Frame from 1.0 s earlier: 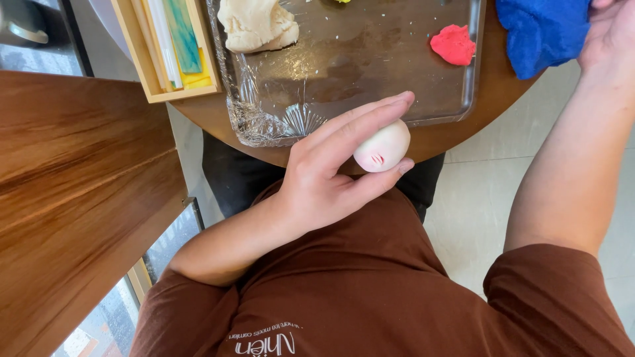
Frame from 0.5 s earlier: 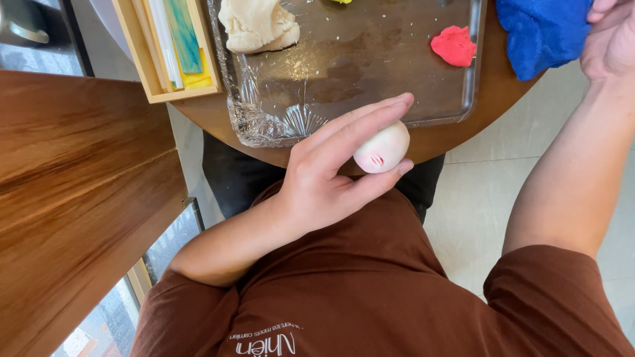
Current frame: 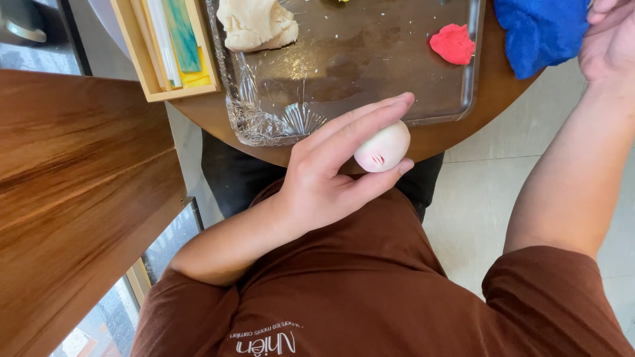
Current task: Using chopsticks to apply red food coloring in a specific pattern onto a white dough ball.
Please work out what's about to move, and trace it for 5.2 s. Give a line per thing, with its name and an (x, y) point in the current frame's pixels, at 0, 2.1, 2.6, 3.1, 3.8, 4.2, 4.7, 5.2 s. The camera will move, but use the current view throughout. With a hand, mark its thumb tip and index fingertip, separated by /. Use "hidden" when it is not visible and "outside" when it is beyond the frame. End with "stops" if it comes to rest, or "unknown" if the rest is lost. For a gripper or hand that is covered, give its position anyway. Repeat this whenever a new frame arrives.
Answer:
white dough ball with red marks: (383, 146) (384, 148) (386, 150) (387, 149) (387, 150) (376, 141) (350, 122) (367, 129)
pair of wooden chopsticks: hidden hidden (589, 0) (599, 3) (615, 8) (580, 35) (496, 101) (521, 117)
left hand: (409, 161)/(400, 108) (410, 163)/(403, 111) (412, 165)/(406, 113) (412, 165)/(406, 112) (413, 165)/(406, 112) (406, 161)/(394, 104) (382, 146)/(363, 82) (392, 148)/(378, 92)

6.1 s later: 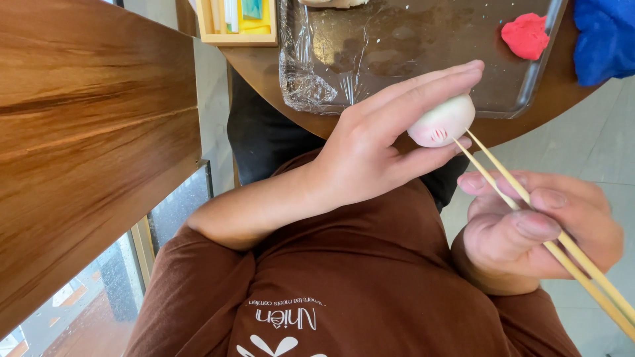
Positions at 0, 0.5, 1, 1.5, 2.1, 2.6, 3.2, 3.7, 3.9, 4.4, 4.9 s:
white dough ball with red marks: (443, 120) (444, 125) (444, 127) (443, 126) (444, 126) (447, 128) stops
right hand: (548, 223)/(546, 194) (538, 220)/(541, 193) (538, 220)/(538, 192) (533, 218)/(533, 191) (527, 216)/(528, 187) (543, 226)/(543, 198) (540, 222)/(540, 194) (534, 218)/(532, 190) (545, 231)/(543, 198) (550, 232)/(546, 199) (546, 226)/(543, 198)

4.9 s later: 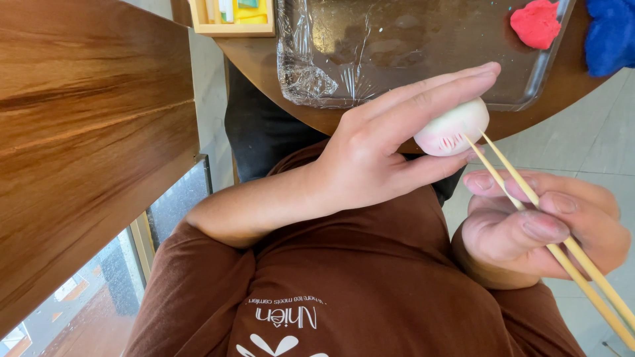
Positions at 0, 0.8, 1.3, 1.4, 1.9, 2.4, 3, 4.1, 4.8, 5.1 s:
white dough ball with red marks: (452, 127) (455, 128) (455, 129) (456, 129) (453, 129) (413, 69) (439, 97) (440, 99) stops
pair of wooden chopsticks: (556, 231) (564, 240) (560, 234) (560, 234) (569, 237) (583, 115) (585, 132) (565, 175) (562, 175) (559, 174)
left hand: (474, 149)/(483, 82) (478, 152)/(486, 84) (478, 152)/(488, 84) (477, 152)/(488, 84) (482, 153)/(486, 87) (440, 98)/(431, 28) (469, 131)/(461, 58) (471, 119)/(462, 59) stops
right hand: (557, 227)/(554, 197) (577, 239)/(569, 198) (568, 230)/(562, 195) (569, 229)/(561, 194) (589, 238)/(579, 201) (593, 98)/(567, 101) (624, 130)/(595, 132) (595, 161)/(564, 163) (593, 160)/(558, 155) (587, 156)/(555, 155)

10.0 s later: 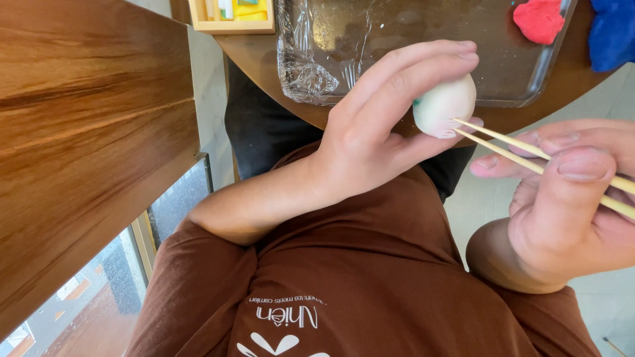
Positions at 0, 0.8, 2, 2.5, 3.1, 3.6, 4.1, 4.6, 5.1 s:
right hand: (589, 148)/(556, 154) (593, 146)/(555, 150) (593, 150)/(559, 162) (593, 149)/(558, 162) (594, 147)/(556, 159) (603, 159)/(567, 166) (601, 158)/(569, 170) (611, 161)/(571, 170) (605, 161)/(570, 164)

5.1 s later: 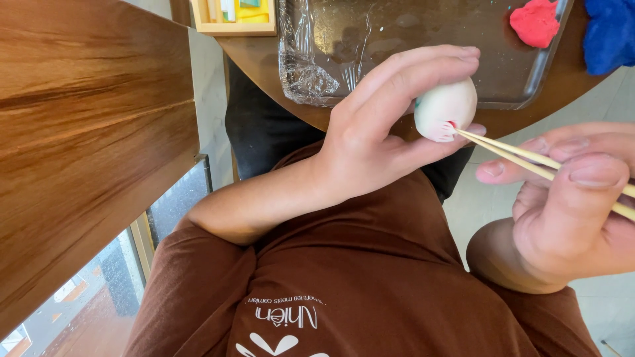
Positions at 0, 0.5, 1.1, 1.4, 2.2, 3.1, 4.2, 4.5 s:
white dough ball with red marks: (446, 109) (445, 94) (457, 103) (459, 115) (459, 119) (459, 125) (439, 100) (443, 107)
pair of wooden chopsticks: (564, 174) (578, 171) (592, 139) (587, 147) (578, 147) (578, 149) outside outside
left hand: (478, 131)/(468, 69) (471, 140)/(462, 42) (471, 140)/(479, 72) (472, 156)/(484, 82) (473, 161)/(483, 85) (470, 166)/(486, 94) (445, 120)/(459, 66) (455, 134)/(467, 83)
right hand: (598, 160)/(565, 164) (629, 167)/(593, 169) outside/(589, 122) outside/(585, 130) (619, 140)/(578, 130) (615, 142)/(578, 134) outside outside

